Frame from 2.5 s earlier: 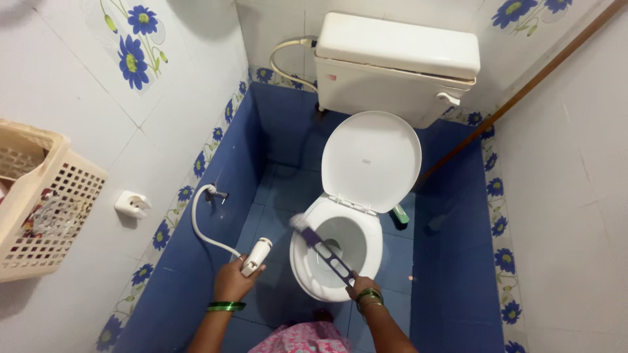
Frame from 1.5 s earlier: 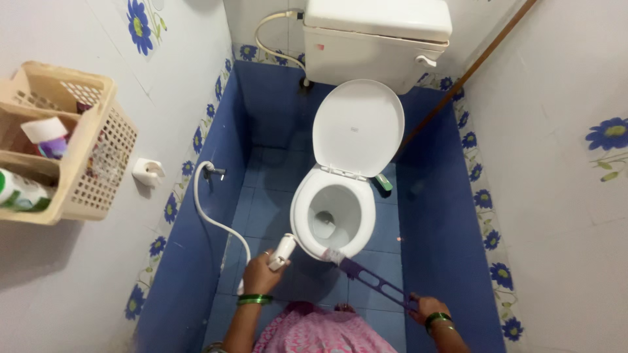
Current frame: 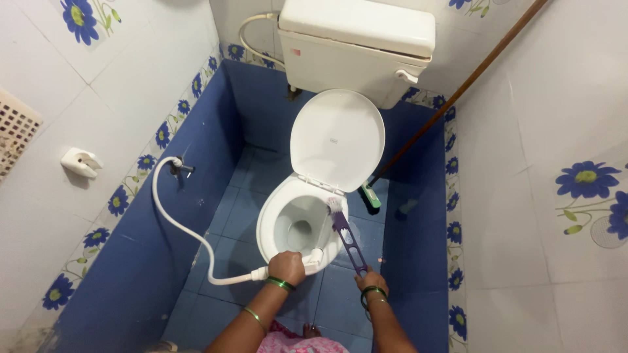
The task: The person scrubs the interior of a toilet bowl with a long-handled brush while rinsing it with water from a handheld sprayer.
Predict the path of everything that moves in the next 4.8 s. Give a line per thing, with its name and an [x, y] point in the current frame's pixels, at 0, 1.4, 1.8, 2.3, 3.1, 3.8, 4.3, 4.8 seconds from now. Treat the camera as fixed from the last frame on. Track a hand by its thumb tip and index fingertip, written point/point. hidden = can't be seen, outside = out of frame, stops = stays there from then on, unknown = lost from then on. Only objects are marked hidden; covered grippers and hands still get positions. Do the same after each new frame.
purple long-handled toilet brush: [347, 238] [288, 268] [354, 287] [348, 278] [341, 237] [345, 223] [343, 201] [351, 164]
white handheld sprayer with hose: [309, 263] [248, 269] [273, 281] [314, 276] [292, 255] [268, 246] [271, 237] [257, 199]
left hand: [299, 264]/[298, 263] [239, 277]/[239, 274] [262, 285]/[262, 283] [301, 277]/[301, 276] [285, 260]/[280, 255] [259, 254]/[256, 250] [266, 242]/[261, 235] [253, 207]/[247, 196]
right hand: [355, 274]/[368, 266] [317, 305]/[321, 288] [378, 333]/[385, 311] [365, 322]/[375, 304] [350, 272]/[361, 262] [335, 247]/[339, 250] [335, 243]/[341, 236] [329, 204]/[346, 197]

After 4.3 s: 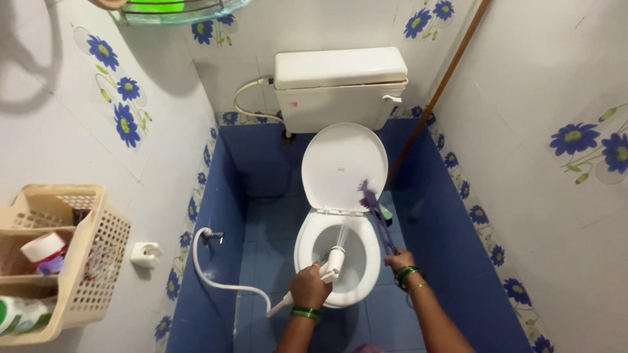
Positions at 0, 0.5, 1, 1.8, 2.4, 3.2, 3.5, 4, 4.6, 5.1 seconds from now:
purple long-handled toilet brush: [379, 220] [372, 186] [340, 209] [395, 214] [391, 200] [395, 188] [352, 170] [391, 233] [340, 241] [337, 267]
white handheld sprayer with hose: [332, 266] [306, 235] [309, 236] [337, 236] [324, 236] [322, 233] [327, 230] [310, 243] [300, 249] [286, 283]
left hand: [328, 271]/[321, 266] [305, 243]/[297, 234] [308, 243]/[302, 239] [331, 243]/[327, 239] [325, 242]/[315, 237] [322, 240]/[314, 234] [326, 239]/[319, 232] [313, 250]/[303, 245] [304, 257]/[292, 253] [284, 293]/[274, 281]
right hand: [383, 260]/[384, 253] [363, 226]/[375, 217] [372, 234]/[367, 219] [416, 248]/[421, 229] [406, 242]/[416, 226] [415, 226]/[424, 209] [373, 207]/[384, 197] [417, 259]/[425, 249] [371, 266]/[375, 263] [364, 300]/[370, 299]

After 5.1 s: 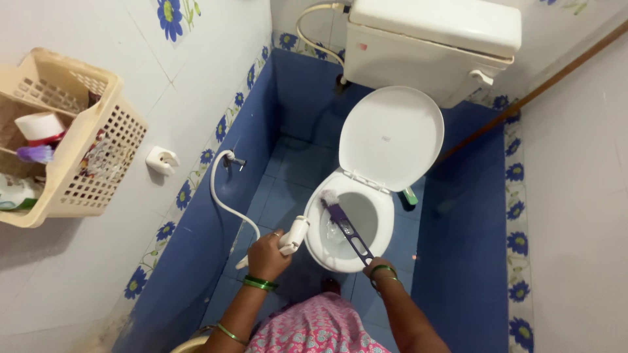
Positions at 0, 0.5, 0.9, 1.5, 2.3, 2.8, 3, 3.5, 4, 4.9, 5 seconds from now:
purple long-handled toilet brush: [348, 229] [388, 293] [380, 290] [412, 280] [408, 256] [409, 247] [394, 224] [329, 242] [354, 221] [395, 283] [412, 278]
white handheld sprayer with hose: [293, 236] [302, 257] [330, 267] [364, 277] [382, 285] [367, 269] [339, 259] [311, 256] [322, 257] [320, 264] [327, 265]
left hand: [289, 246]/[282, 232] [298, 264]/[292, 256] [323, 274]/[320, 262] [352, 286]/[354, 276] [368, 293]/[369, 285] [356, 276]/[357, 265] [331, 268]/[328, 259] [309, 265]/[301, 254] [316, 266]/[313, 251] [315, 272]/[312, 265] [320, 272]/[317, 267]
right hand: [367, 269]/[373, 269] [411, 348]/[423, 340] [413, 341]/[421, 334] [428, 331]/[437, 330] [418, 307]/[425, 311] [419, 291]/[425, 295] [392, 265]/[411, 270] [361, 271]/[370, 262] [367, 261]/[376, 264] [430, 326]/[439, 315] [438, 327]/[444, 320]

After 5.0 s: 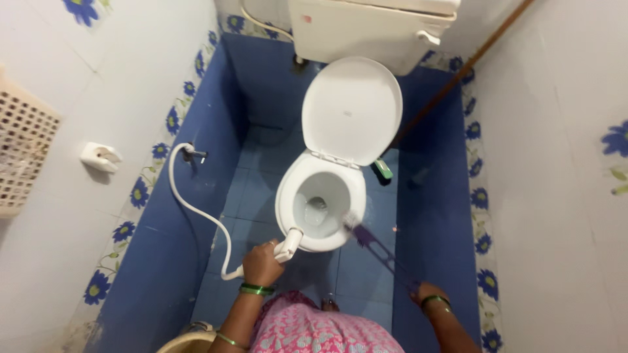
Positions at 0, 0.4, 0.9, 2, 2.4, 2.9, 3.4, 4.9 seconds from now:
purple long-handled toilet brush: [381, 253] [369, 263] [368, 259] [339, 253] [359, 244] [331, 240] [319, 231] [320, 187]
white handheld sprayer with hose: [287, 246] [322, 247] [320, 255] [296, 250] [284, 253] [267, 258] [255, 259] [283, 212]
left hand: [281, 253]/[278, 248] [306, 255]/[310, 246] [304, 265]/[307, 256] [282, 260]/[283, 252] [271, 263]/[273, 255] [254, 270]/[254, 263] [243, 270]/[244, 258] [274, 220]/[273, 216]
right hand: [407, 297]/[414, 290] [402, 304]/[414, 296] [403, 299]/[412, 292] [376, 289]/[382, 284] [387, 282]/[391, 279] [365, 263]/[365, 257] [338, 259]/[336, 251] [322, 195]/[320, 192]

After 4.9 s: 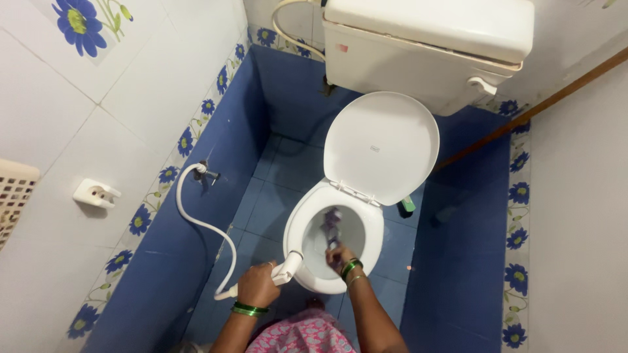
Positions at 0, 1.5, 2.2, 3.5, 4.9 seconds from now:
purple long-handled toilet brush: [332, 233] [352, 267] [362, 245] [346, 266] [329, 260]
white handheld sprayer with hose: [286, 269] [311, 256] [297, 256] [298, 257] [286, 256]
left hand: [276, 278]/[275, 273] [304, 265]/[300, 257] [293, 264]/[286, 260] [294, 265]/[288, 263] [280, 268]/[278, 256]
right hand: [333, 244]/[331, 238] [375, 295]/[373, 292] [370, 284]/[375, 278] [368, 286]/[370, 281] [353, 263]/[352, 261]

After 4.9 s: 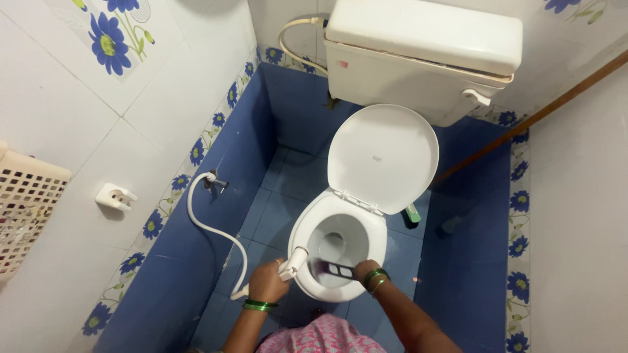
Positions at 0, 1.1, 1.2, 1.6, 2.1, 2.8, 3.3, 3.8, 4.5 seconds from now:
purple long-handled toilet brush: [336, 270] [354, 241] [362, 248] [338, 265] [357, 244] [365, 244] [334, 247] [353, 235] [363, 244]
left hand: [286, 275]/[285, 264] [283, 271]/[279, 259] [282, 270]/[279, 258] [288, 266]/[281, 253] [291, 266]/[281, 253] [296, 265]/[289, 252] [299, 267]/[293, 257] [291, 260]/[285, 254] [288, 262]/[282, 255]
right hand: [359, 272]/[358, 271] [365, 274]/[370, 272] [360, 276]/[368, 276] [372, 277]/[368, 269] [365, 275]/[373, 274] [360, 267]/[367, 268] [364, 261]/[362, 255] [351, 257]/[357, 258] [355, 266]/[363, 266]

